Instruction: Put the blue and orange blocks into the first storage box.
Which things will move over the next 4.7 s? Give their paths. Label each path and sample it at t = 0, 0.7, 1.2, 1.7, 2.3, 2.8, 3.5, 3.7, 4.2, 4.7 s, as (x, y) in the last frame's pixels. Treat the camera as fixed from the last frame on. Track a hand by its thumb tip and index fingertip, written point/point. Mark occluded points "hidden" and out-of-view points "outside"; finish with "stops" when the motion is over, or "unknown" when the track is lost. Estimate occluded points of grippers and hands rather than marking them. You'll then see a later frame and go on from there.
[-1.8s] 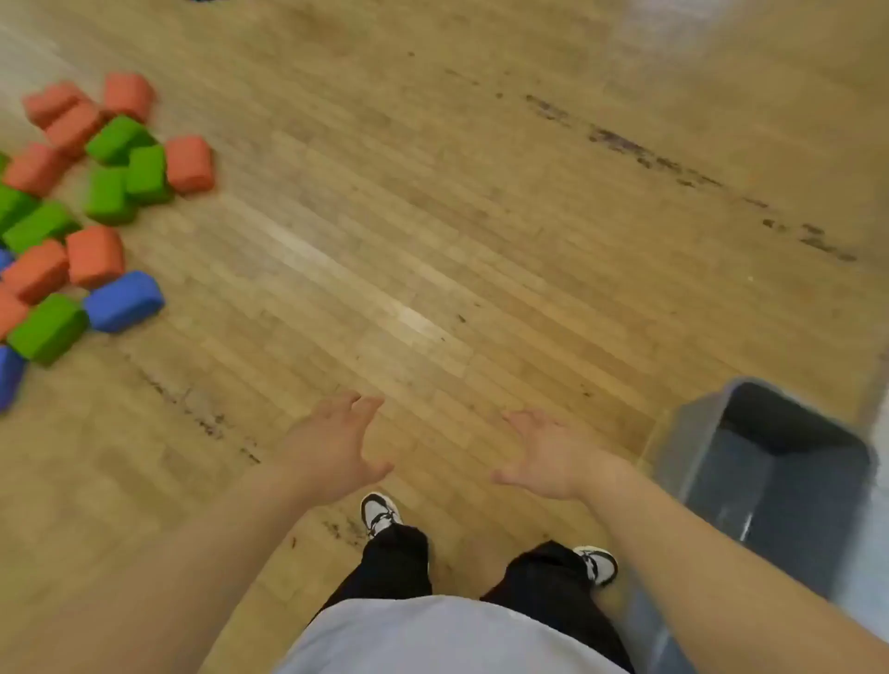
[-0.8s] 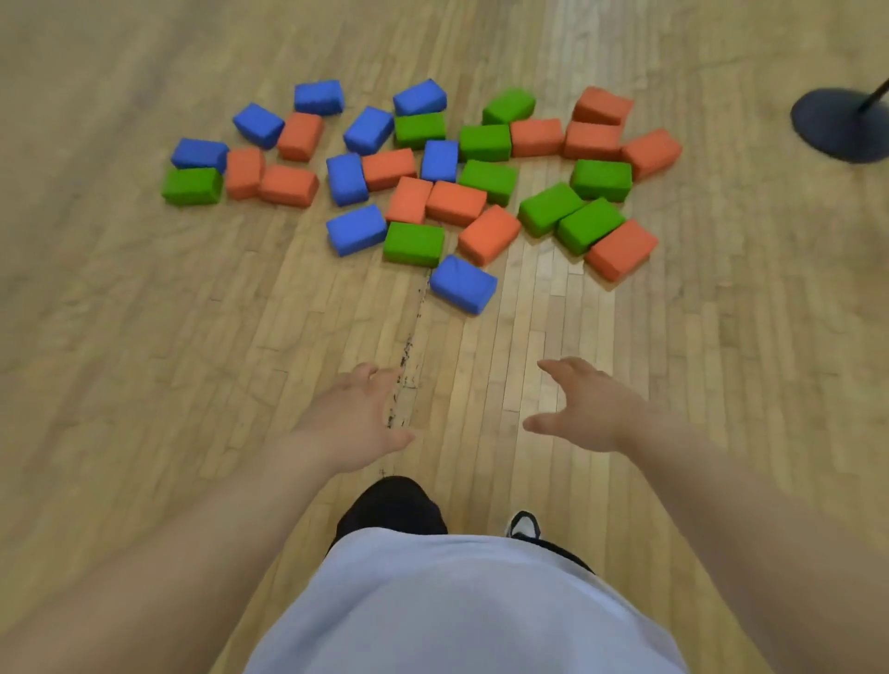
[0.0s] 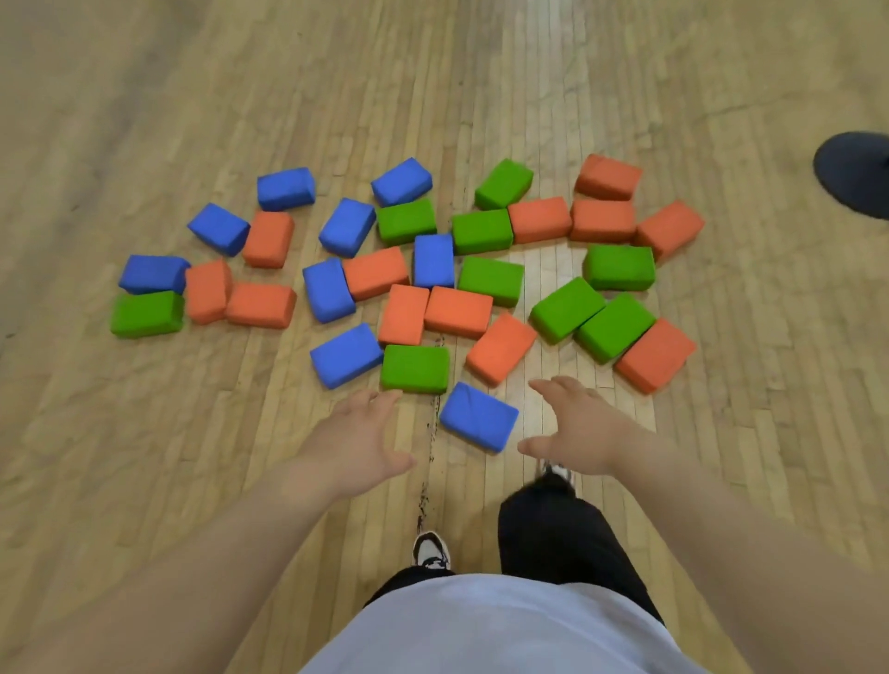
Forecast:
blue foam block: (479, 417) (479, 417) (474, 417) (482, 417) (449, 405) (447, 398) (333, 270) (273, 244) (339, 345) (516, 586)
orange foam block: (501, 347) (501, 347) (501, 347) (501, 347) (504, 346) (499, 374) (412, 268) (353, 237) (366, 274) (429, 494)
left hand: (414, 457)/(394, 390) (456, 325)/(430, 303) (452, 409)/(429, 405) (459, 408)/(442, 405) (439, 382)/(422, 367) (443, 377)/(422, 364) (322, 240)/(299, 207) (262, 214)/(224, 176) (328, 310)/(263, 310) (534, 576)/outside
right hand: (520, 447)/(534, 380) (506, 325)/(499, 301) (465, 398)/(461, 378) (469, 386)/(459, 371) (475, 364)/(456, 344) (479, 365)/(466, 345) (388, 231)/(395, 193) (335, 199)/(334, 158) (357, 247)/(308, 228) (431, 494)/(337, 527)

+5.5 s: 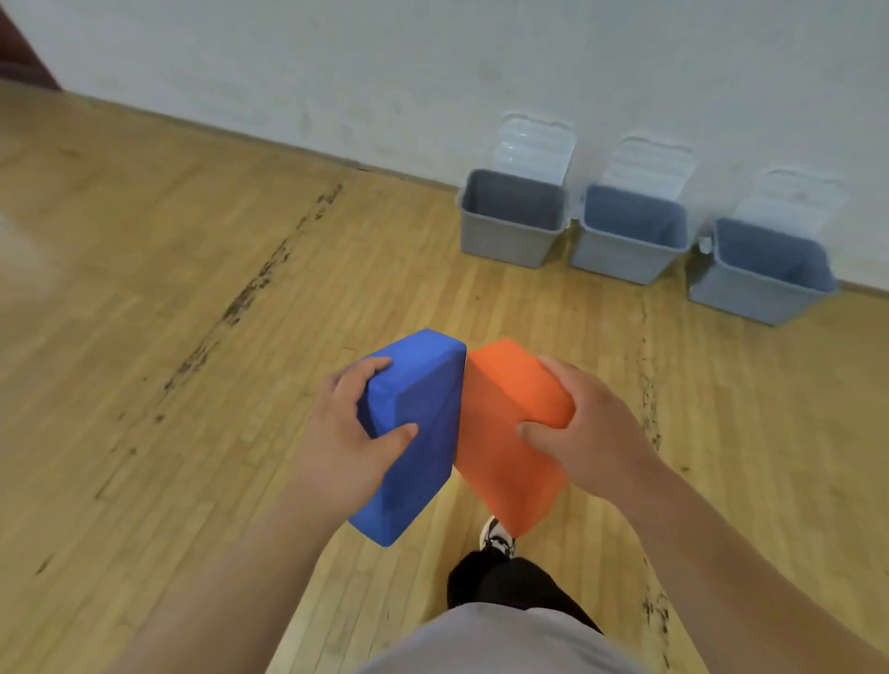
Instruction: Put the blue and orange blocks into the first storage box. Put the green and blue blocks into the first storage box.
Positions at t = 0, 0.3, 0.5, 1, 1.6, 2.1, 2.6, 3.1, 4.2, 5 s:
blue foam block: (411, 431) (424, 302) (431, 224) (435, 136) (451, 85) (494, 92) (509, 185) (515, 239) (519, 221) (519, 221)
orange foam block: (511, 434) (502, 323) (504, 248) (492, 153) (504, 89) (544, 102) (540, 183) (537, 227) stops
left hand: (411, 429)/(393, 362) (423, 306)/(409, 251) (428, 233)/(417, 183) (434, 138)/(426, 102) (453, 81)/(452, 59) (495, 89)/(491, 74) (510, 175)/(508, 168) (511, 225)/(507, 221) (509, 112)/(518, 106) (531, 144)/(569, 146)
right hand: (520, 423)/(544, 349) (507, 314)/(517, 270) (509, 242)/(518, 207) (494, 154)/(507, 130) (511, 91)/(529, 78) (547, 102)/(557, 97) (541, 178)/(551, 175) (530, 227)/(538, 216) (541, 136)/(566, 141) (514, 176)/(540, 201)

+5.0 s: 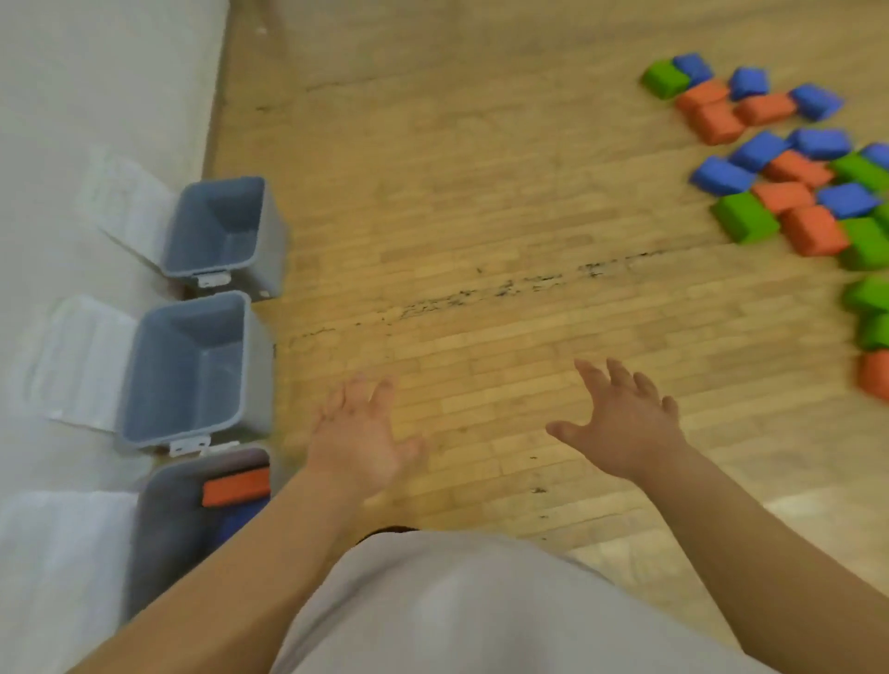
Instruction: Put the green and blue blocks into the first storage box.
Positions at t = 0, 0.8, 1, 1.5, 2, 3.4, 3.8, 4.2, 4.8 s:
left hand: (429, 430)/(390, 368) (554, 168)/(536, 131) (559, 108)/(543, 76) (662, 32)/(643, 9) outside outside outside (700, 9)/(707, 5) (665, 78)/(678, 72)
right hand: (548, 418)/(583, 354) (642, 196)/(686, 172) (639, 129)/(680, 108) (736, 55)/(769, 36) outside outside outside (720, 14)/(730, 12) (687, 74)/(706, 63)

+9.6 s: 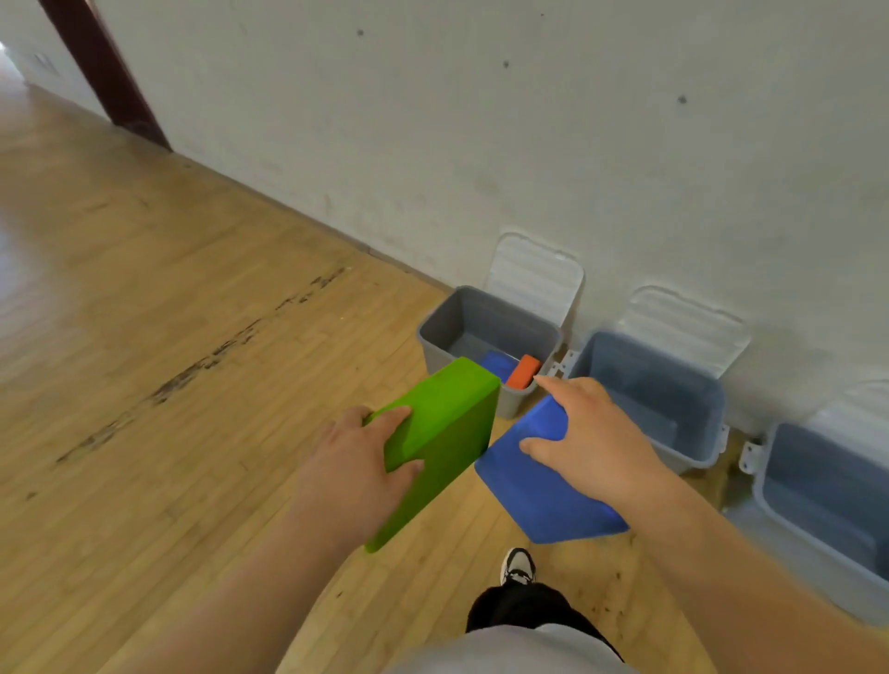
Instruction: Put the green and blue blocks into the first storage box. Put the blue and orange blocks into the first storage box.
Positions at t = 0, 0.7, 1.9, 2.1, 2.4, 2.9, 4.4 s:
green foam block: (435, 442) (447, 241) (462, 334) (462, 347) (462, 357) (465, 346) (465, 346)
blue foam block: (539, 477) (519, 272) (490, 349) (491, 356) (491, 358) (490, 345) (490, 345)
left hand: (423, 451)/(402, 394) (440, 243)/(427, 227) (453, 336)/(451, 326) (450, 351)/(447, 338) (450, 370)/(441, 351) (449, 298)/(447, 283) (382, 523)/(316, 557)
right hand: (525, 437)/(539, 372) (518, 256)/(526, 237) (480, 361)/(490, 349) (480, 366)/(490, 353) (480, 369)/(490, 355) (474, 307)/(493, 302) (405, 431)/(370, 407)

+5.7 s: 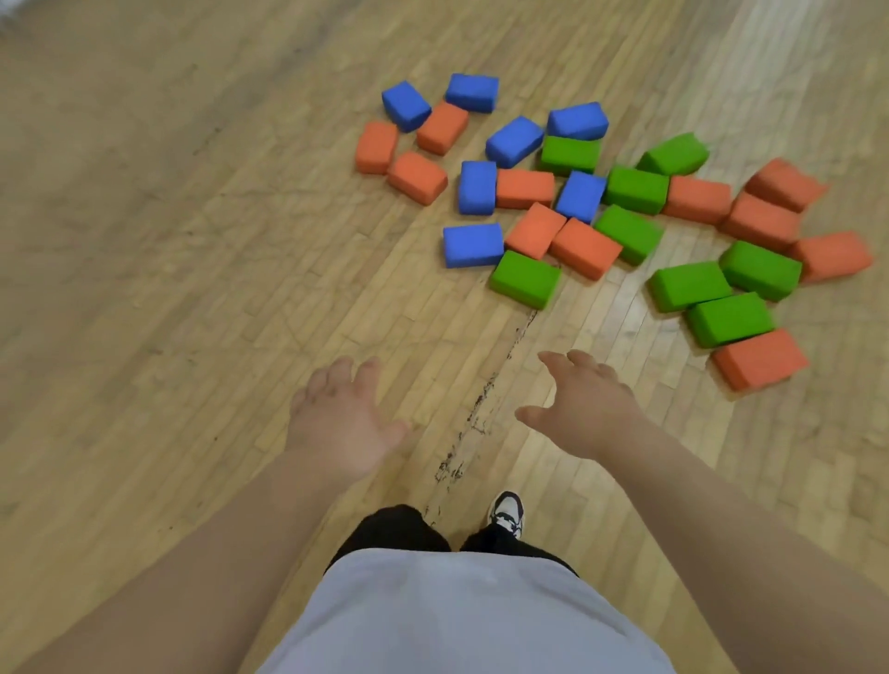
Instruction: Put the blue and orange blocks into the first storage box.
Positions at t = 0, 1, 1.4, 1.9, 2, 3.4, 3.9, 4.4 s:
blue foam block: (406, 106) (406, 106) (406, 106) (406, 106) (406, 106) (411, 106) (408, 131) (407, 125)
left hand: (408, 413)/(370, 350) (285, 99)/(264, 71) (288, 7)/outside outside outside (397, 65)/(417, 63) (402, 92)/(422, 94) (391, 92)/(411, 87)
right hand: (516, 407)/(545, 349) (370, 98)/(395, 76) (362, 15)/outside outside outside (397, 84)/(421, 93) (392, 109)/(415, 109) (376, 128)/(404, 135)

